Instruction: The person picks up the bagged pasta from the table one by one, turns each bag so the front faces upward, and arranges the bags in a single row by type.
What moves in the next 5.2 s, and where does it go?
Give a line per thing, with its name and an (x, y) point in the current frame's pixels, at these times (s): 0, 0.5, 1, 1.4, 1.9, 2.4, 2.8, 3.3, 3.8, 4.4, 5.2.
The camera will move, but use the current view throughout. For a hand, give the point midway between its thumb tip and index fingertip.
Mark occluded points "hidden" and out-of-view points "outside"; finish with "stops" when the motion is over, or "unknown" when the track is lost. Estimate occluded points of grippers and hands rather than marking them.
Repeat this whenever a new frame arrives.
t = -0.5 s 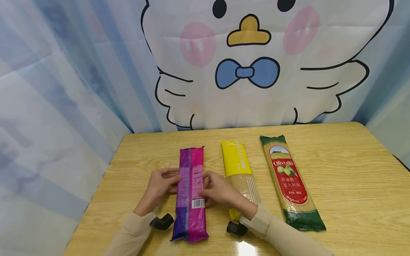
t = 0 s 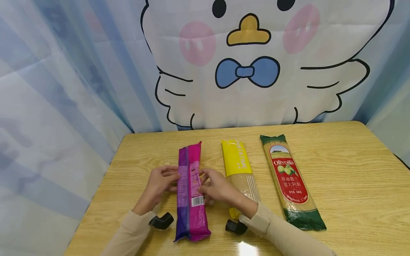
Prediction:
pink and purple spaghetti bag: (191, 189) (191, 188) (192, 186) (192, 185) (192, 182) (193, 181) (194, 180) (194, 178) (193, 176) (193, 178) (190, 174)
left hand: (182, 170) (185, 163) (187, 162) (186, 161) (185, 158) (187, 157) (188, 158) (186, 155) (184, 151) (189, 153) (182, 151)
right hand: (198, 182) (195, 179) (194, 179) (193, 180) (202, 174) (201, 177) (201, 175) stops

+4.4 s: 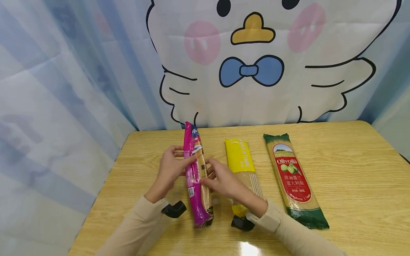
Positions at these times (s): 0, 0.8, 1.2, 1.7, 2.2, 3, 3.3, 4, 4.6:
left hand: (192, 151) (186, 148) (184, 148) (185, 149) (187, 150) (186, 153) (184, 152) (185, 152) (187, 156)

